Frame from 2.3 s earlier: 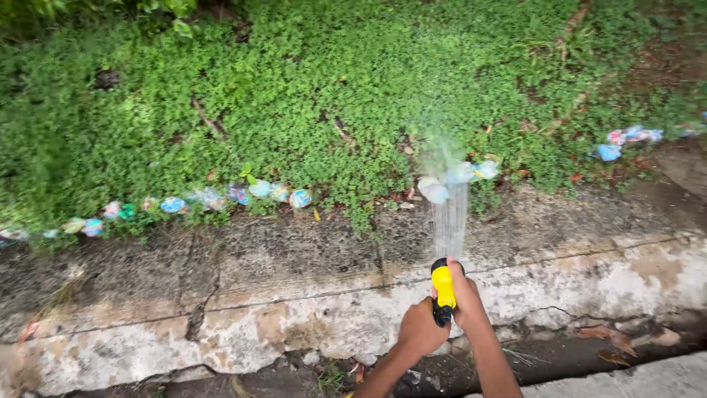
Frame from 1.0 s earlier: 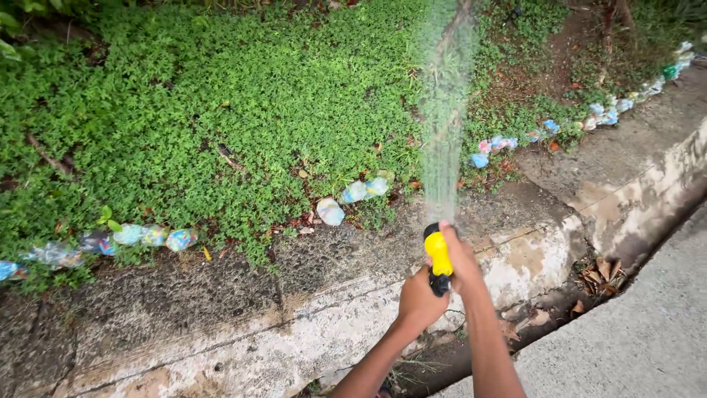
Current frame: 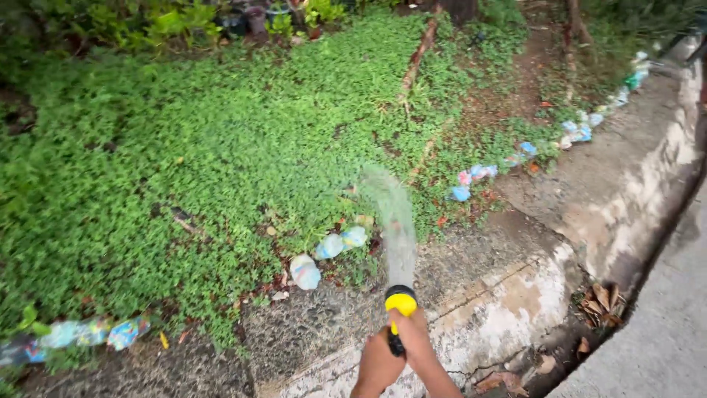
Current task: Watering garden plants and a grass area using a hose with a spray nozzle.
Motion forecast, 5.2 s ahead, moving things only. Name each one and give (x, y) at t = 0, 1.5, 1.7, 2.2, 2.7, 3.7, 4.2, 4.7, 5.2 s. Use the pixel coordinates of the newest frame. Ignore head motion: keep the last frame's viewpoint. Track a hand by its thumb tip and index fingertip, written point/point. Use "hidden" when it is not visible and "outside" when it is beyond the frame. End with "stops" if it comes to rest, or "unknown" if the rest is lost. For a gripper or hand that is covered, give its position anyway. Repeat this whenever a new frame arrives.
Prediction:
yellow and black hose spray nozzle: (400, 311) (526, 260) (555, 258) (562, 256) (533, 262) (477, 273) (461, 279) (454, 285) (415, 300)
left hand: (405, 345)/(396, 334) (536, 300)/(515, 272) (563, 294)/(543, 272) (578, 292)/(555, 268) (542, 297)/(526, 276) (507, 303)/(481, 282) (482, 310)/(467, 296) (471, 316)/(459, 304) (430, 321)/(430, 321)
right hand: (391, 311)/(391, 314) (520, 261)/(523, 248) (547, 258)/(551, 247) (554, 257)/(566, 241) (526, 263)/(530, 250) (473, 279)/(475, 254) (459, 284)/(461, 262) (452, 285)/(454, 271) (455, 344)/(432, 295)

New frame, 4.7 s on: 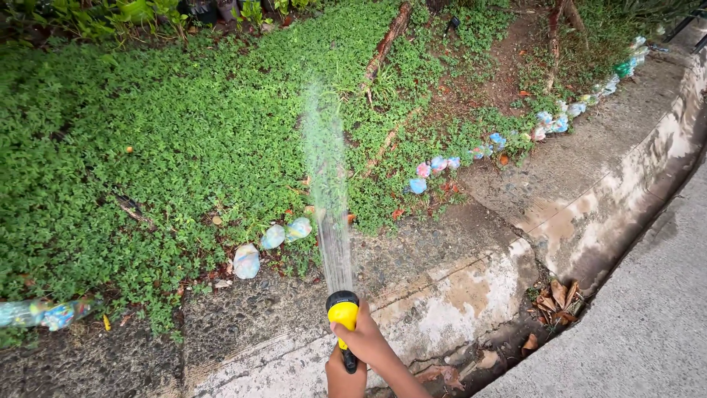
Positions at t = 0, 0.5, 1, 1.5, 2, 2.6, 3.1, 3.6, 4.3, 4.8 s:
yellow and black hose spray nozzle: (344, 320) (294, 339) (287, 329) (308, 331) (320, 340) (327, 345) (366, 339) (390, 326) (407, 307) (443, 285)
left hand: (362, 352)/(353, 338) (316, 358)/(319, 356) (312, 356)/(311, 357) (330, 355)/(322, 339) (343, 364)/(333, 350) (344, 375)/(338, 363) (384, 371)/(376, 364) (408, 361)/(397, 353) (419, 339)/(410, 330) (457, 320)/(441, 305)
right hand: (332, 323)/(342, 305) (309, 397)/(309, 335) (291, 382)/(286, 349) (315, 315)/(307, 304) (316, 300)/(311, 311) (337, 289)/(315, 304) (384, 268)/(353, 275) (402, 270)/(373, 275) (419, 261)/(398, 265) (444, 248)/(423, 251)

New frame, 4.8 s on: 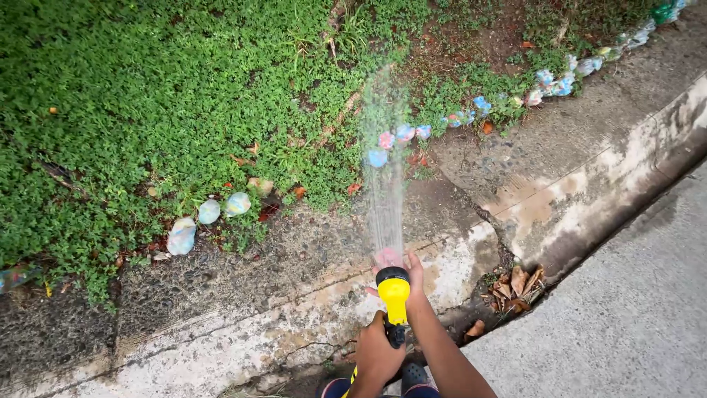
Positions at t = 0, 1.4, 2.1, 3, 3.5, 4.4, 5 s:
yellow and black hose spray nozzle: (394, 297) (436, 271) (411, 274) (393, 268) (368, 273) (346, 277) (345, 274)
left hand: (401, 339)/(388, 320) (440, 300)/(429, 280) (416, 295)/(411, 271) (403, 284)/(389, 253) (378, 288)/(364, 260) (358, 296)/(342, 272) (358, 294)/(340, 269)
right hand: (410, 250)/(387, 251) (448, 232)/(424, 246) (422, 236)/(413, 244) (399, 230)/(393, 235) (364, 233)/(359, 239) (338, 260)/(333, 255) (330, 275)/(333, 254)

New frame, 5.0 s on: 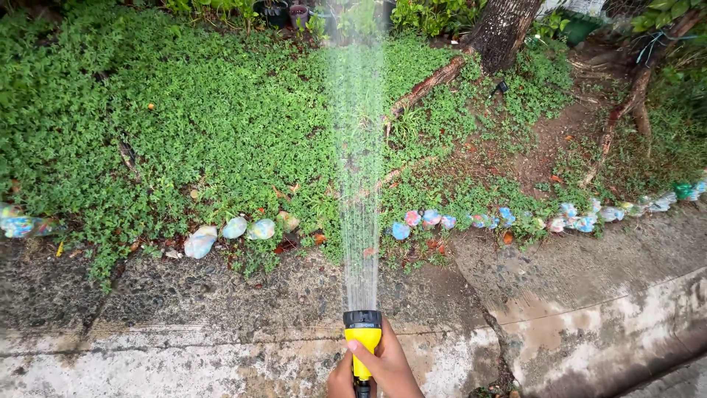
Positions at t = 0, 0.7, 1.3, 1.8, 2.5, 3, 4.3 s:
yellow and black hose spray nozzle: (362, 346) (356, 358) (361, 347) (355, 336) (357, 334) (375, 330) (451, 352)
left hand: (368, 370)/(356, 339) (358, 364)/(354, 344) (360, 362)/(355, 346) (362, 366)/(356, 337) (369, 363)/(360, 339) (385, 367)/(378, 342) (452, 392)/(442, 359)
right hand: (352, 342)/(358, 322) (347, 364)/(338, 355) (353, 349)/(348, 346) (347, 342)/(341, 343) (347, 337)/(345, 342) (367, 330)/(362, 339) (446, 346)/(435, 354)

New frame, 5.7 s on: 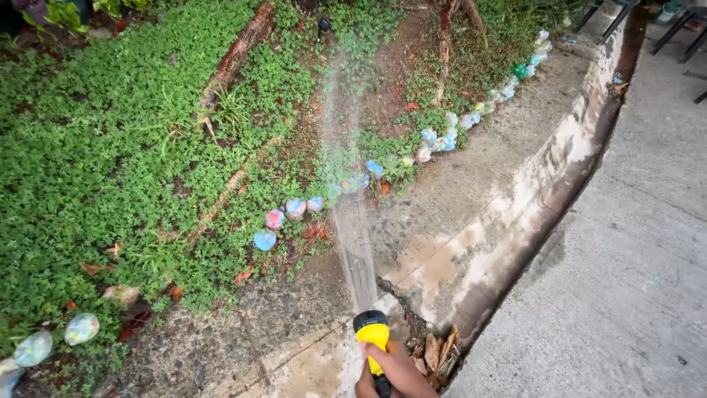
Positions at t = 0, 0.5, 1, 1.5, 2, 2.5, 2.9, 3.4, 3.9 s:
yellow and black hose spray nozzle: (373, 343) (410, 322) (461, 290) (482, 253) (502, 213) (514, 191) (534, 165) (544, 151) (541, 141)
right hand: (364, 346)/(364, 354) (403, 321)/(399, 332) (457, 290)/(449, 303) (482, 247)/(475, 259) (504, 202)/(496, 215) (520, 179)/(513, 188) (536, 159)/(531, 172) (546, 143)/(541, 153) (544, 137)/(541, 146)

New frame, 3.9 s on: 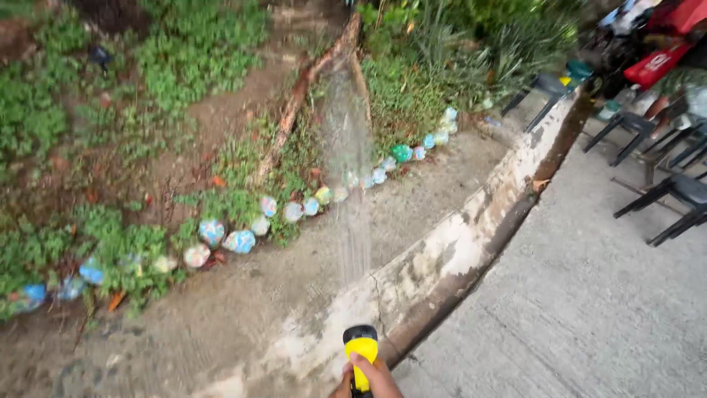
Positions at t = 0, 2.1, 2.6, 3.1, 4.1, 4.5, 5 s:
yellow and black hose spray nozzle: (361, 354) (476, 222) (468, 204) (485, 182) (507, 157) (512, 127) (514, 121)
right hand: (355, 360)/(349, 373) (472, 218)/(467, 226) (468, 200)/(461, 211) (485, 179)/(477, 187) (515, 145)/(506, 153) (514, 122)/(507, 131) (521, 111)/(513, 116)

